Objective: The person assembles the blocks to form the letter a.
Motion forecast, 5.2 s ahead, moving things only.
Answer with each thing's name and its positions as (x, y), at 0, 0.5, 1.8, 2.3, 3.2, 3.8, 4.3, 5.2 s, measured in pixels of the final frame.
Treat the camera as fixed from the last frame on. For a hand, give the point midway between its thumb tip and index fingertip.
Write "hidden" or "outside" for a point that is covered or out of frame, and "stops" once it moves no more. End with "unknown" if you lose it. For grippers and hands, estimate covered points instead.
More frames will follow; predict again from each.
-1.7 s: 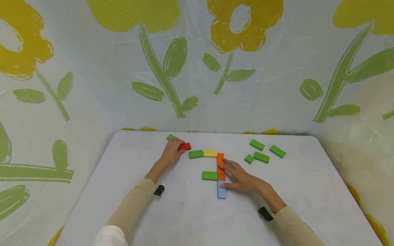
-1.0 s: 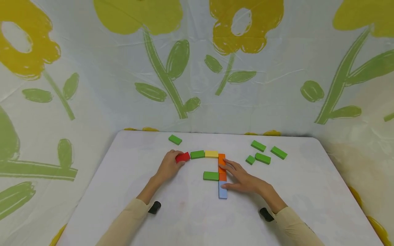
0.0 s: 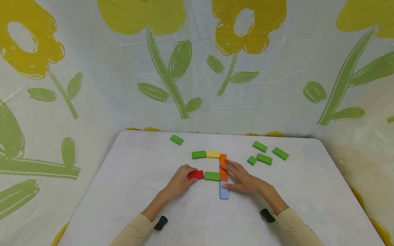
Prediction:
green rectangular block: (177, 140) (177, 140) (177, 140) (178, 140) (178, 150) (178, 166) (180, 176) (182, 180)
left hand: (198, 177) (199, 178) (182, 144) (181, 143) (181, 151) (182, 167) (186, 176) (187, 180)

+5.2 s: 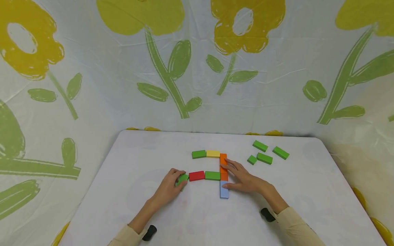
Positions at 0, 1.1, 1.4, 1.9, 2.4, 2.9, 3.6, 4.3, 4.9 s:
green rectangular block: (265, 158) (265, 158) (265, 158) (265, 158) (265, 158) (265, 158) (264, 161) (255, 171) (228, 183)

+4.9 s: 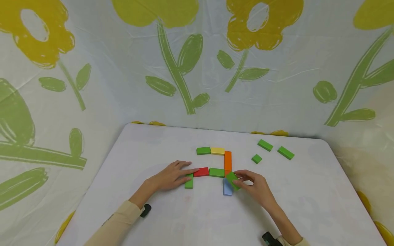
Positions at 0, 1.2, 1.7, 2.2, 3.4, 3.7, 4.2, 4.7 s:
green rectangular block: (233, 181) (196, 198) (193, 198) stops
right hand: (235, 179) (197, 197) (195, 198) (196, 196) (249, 153) (257, 146) (266, 142) (266, 144)

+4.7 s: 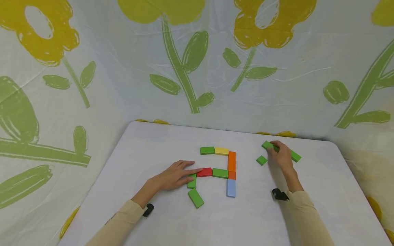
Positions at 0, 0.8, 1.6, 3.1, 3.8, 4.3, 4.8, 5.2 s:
green rectangular block: (270, 147) (258, 158) (234, 183) (213, 209) stops
right hand: (272, 145) (261, 158) (234, 184) (212, 212) (213, 208) (227, 194) (227, 194) (236, 182)

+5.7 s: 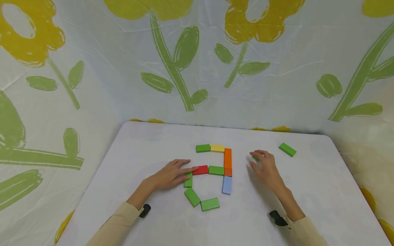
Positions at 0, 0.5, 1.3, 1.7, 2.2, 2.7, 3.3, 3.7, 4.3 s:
small green square block: (256, 156) (257, 156) (252, 167) (247, 178) (236, 196) (232, 204) (227, 203) (224, 202) (223, 200)
right hand: (252, 160) (259, 155) (255, 168) (248, 179) (239, 196) (233, 203) (232, 205) (230, 202) (231, 197)

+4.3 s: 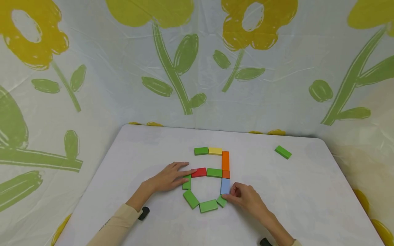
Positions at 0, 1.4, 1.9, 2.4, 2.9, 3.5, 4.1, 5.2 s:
green rectangular block: (283, 152) (283, 152) (282, 152) (280, 154) (279, 160) (273, 170) (261, 182) (239, 207)
right hand: (229, 198) (283, 151) (284, 151) (284, 152) (281, 157) (275, 167) (262, 179) (239, 203)

